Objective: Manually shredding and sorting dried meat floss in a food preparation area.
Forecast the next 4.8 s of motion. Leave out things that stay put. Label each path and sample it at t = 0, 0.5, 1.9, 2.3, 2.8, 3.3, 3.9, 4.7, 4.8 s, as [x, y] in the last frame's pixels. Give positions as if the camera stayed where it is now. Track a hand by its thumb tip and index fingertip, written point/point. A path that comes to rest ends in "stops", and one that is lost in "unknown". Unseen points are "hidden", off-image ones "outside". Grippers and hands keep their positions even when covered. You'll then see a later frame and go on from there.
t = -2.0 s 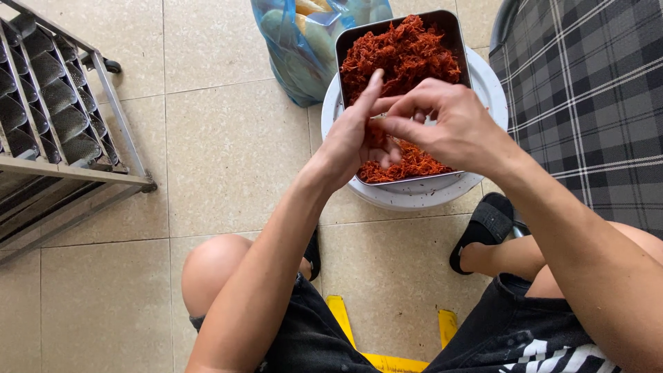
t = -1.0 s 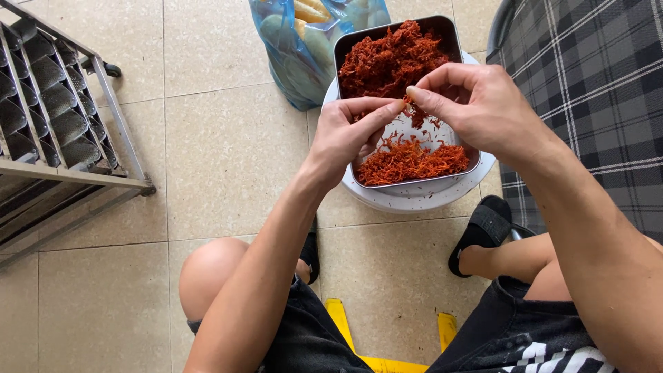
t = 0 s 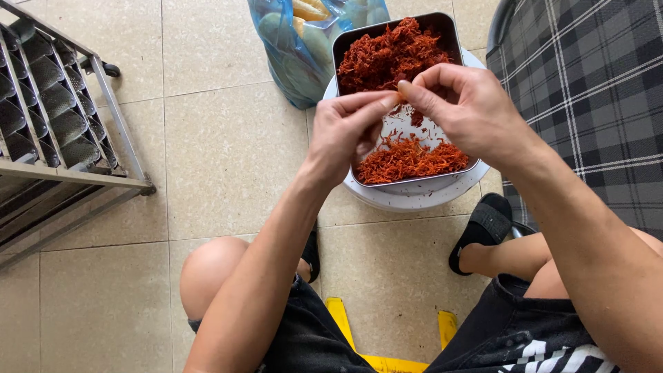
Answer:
small clump of red dried meat floss: [400, 96] [398, 97] [402, 93] [401, 96] [402, 102] [398, 133] [393, 143] [384, 119] [380, 116]
left hand: [388, 101]/[398, 98] [385, 100]/[393, 99] [389, 98]/[390, 91] [391, 98]/[397, 99] [392, 103]/[395, 97] [393, 128]/[381, 132] [377, 152]/[383, 154] [377, 94]/[393, 85] [374, 93]/[391, 85]
right hand: [408, 90]/[406, 102] [410, 91]/[409, 88] [424, 76]/[418, 89] [412, 97]/[410, 86] [412, 94]/[410, 104] [416, 135]/[415, 130] [427, 137]/[417, 133] [396, 102]/[400, 108] [406, 87]/[409, 101]

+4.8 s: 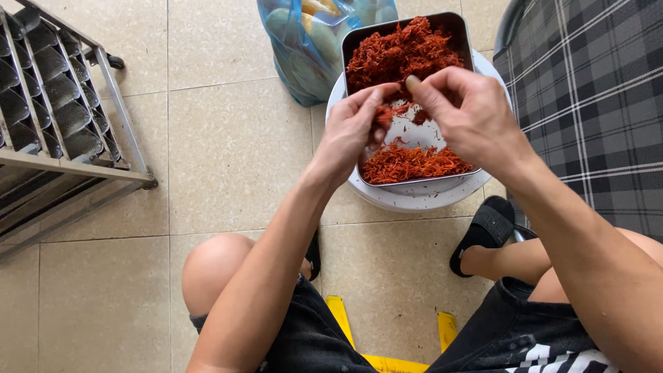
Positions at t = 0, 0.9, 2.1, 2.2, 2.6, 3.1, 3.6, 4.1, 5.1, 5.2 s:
small clump of red dried meat floss: [385, 115] [382, 121] [408, 99] [413, 94] [413, 91] [410, 99] [413, 96] [414, 99] [396, 153] [398, 153]
left hand: [380, 92]/[397, 84] [410, 122]/[410, 117] [403, 105]/[408, 108] [398, 102]/[406, 106] [393, 102]/[404, 100] [389, 99]/[401, 96] [399, 107]/[409, 98] [394, 102]/[404, 98] [390, 161]/[383, 155] [392, 165]/[385, 157]
right hand: [413, 87]/[415, 100] [439, 60]/[436, 93] [418, 87]/[420, 98] [422, 82]/[422, 92] [436, 68]/[423, 85] [423, 79]/[418, 84] [421, 78]/[419, 83] [424, 81]/[417, 89] [409, 147]/[409, 138] [403, 139]/[404, 128]

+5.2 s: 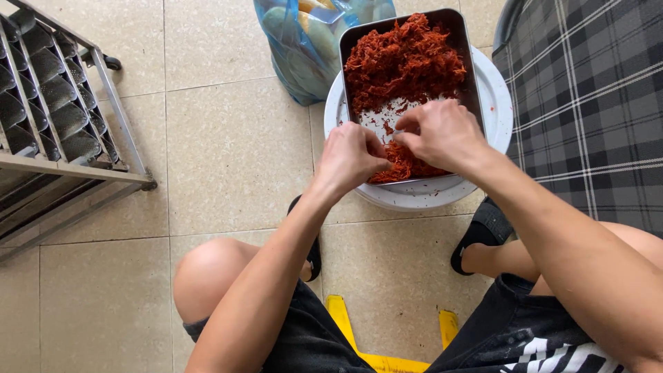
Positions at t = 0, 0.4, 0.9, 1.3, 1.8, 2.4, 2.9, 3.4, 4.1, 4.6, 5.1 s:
small clump of red dried meat floss: [394, 152] [388, 112] [392, 87] [416, 75] [407, 68] [413, 90] [418, 88] [405, 84] [414, 89] [414, 90] [408, 96]
left hand: [388, 164]/[381, 156] [383, 118]/[374, 141] [390, 74]/[402, 79] [394, 81]/[406, 78] [387, 63]/[396, 75] [398, 87]/[403, 80] [397, 88]/[404, 80] [403, 98]/[403, 84] [405, 103]/[411, 90] [403, 99]/[416, 99] [401, 98]/[414, 96]
right hand: [399, 138]/[400, 127] [400, 112]/[400, 107] [402, 92]/[408, 79] [425, 69]/[429, 68] [443, 55]/[434, 73] [427, 84]/[426, 100] [432, 78]/[436, 91] [443, 71]/[445, 77] [427, 86]/[422, 79] [421, 79]/[422, 85] [419, 94]/[424, 88]

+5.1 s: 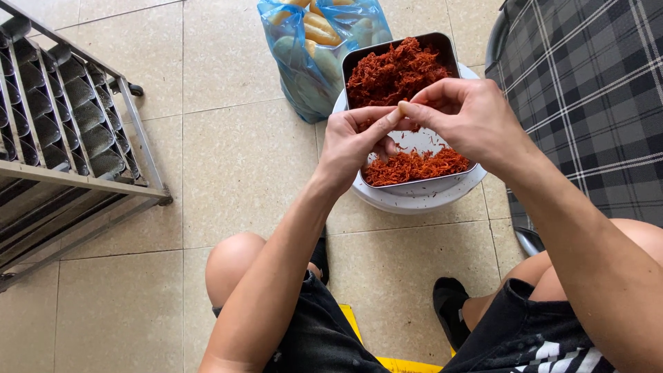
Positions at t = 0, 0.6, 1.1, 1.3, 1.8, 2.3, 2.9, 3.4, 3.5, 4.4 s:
small clump of red dried meat floss: [401, 112] [401, 109] [401, 113] [405, 111] [403, 127] [386, 141] [390, 123] [400, 113] [397, 114] [408, 106]
left hand: [394, 113]/[406, 112] [392, 110]/[401, 112] [394, 111]/[402, 113] [393, 112]/[405, 114] [394, 121]/[401, 130] [381, 100]/[406, 116] [381, 101]/[404, 113] [389, 106]/[402, 100] [388, 107]/[402, 98] [392, 112]/[405, 102]
right hand: [409, 110]/[415, 105] [416, 105]/[414, 102] [416, 94]/[414, 105] [415, 105]/[410, 101] [421, 129]/[419, 119] [413, 133]/[414, 121] [394, 138]/[398, 116] [409, 104]/[411, 104] [406, 112]/[411, 109] [424, 94]/[422, 87]

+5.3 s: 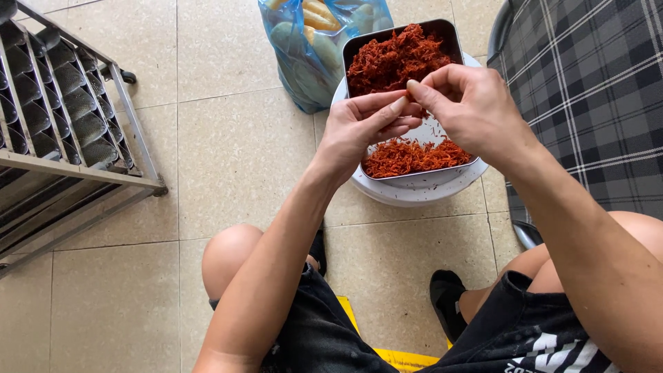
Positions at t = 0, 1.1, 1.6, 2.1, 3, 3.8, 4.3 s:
left hand: [396, 102]/[410, 92] [392, 103]/[401, 88] [391, 102]/[399, 85] [391, 105]/[396, 84] [395, 108]/[407, 101] [386, 98]/[394, 97] [391, 104]/[408, 106]

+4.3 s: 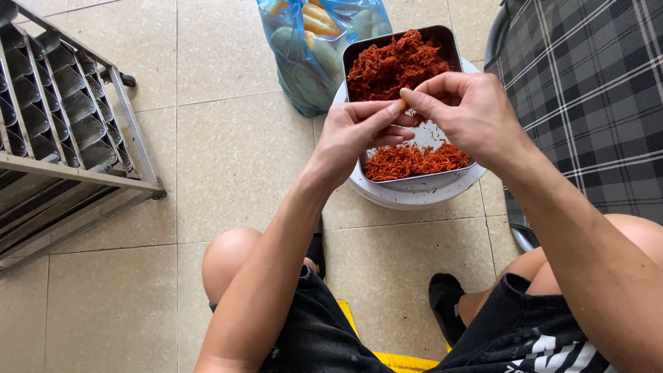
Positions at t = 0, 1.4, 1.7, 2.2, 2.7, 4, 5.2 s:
small clump of red dried meat floss: [404, 105] [405, 108] [393, 103] [403, 105] [400, 105] [403, 106] [392, 125]
left hand: [393, 104]/[409, 106] [394, 108]/[402, 106] [384, 105]/[389, 105] [394, 108]/[406, 109] [392, 106]/[405, 108] [398, 109]/[407, 111] [387, 124]/[394, 127]
right hand: [410, 95]/[411, 101] [409, 100]/[409, 110] [422, 87]/[422, 89] [409, 97]/[412, 98] [405, 98]/[407, 101] [407, 101]/[406, 111] [424, 121]/[416, 116]

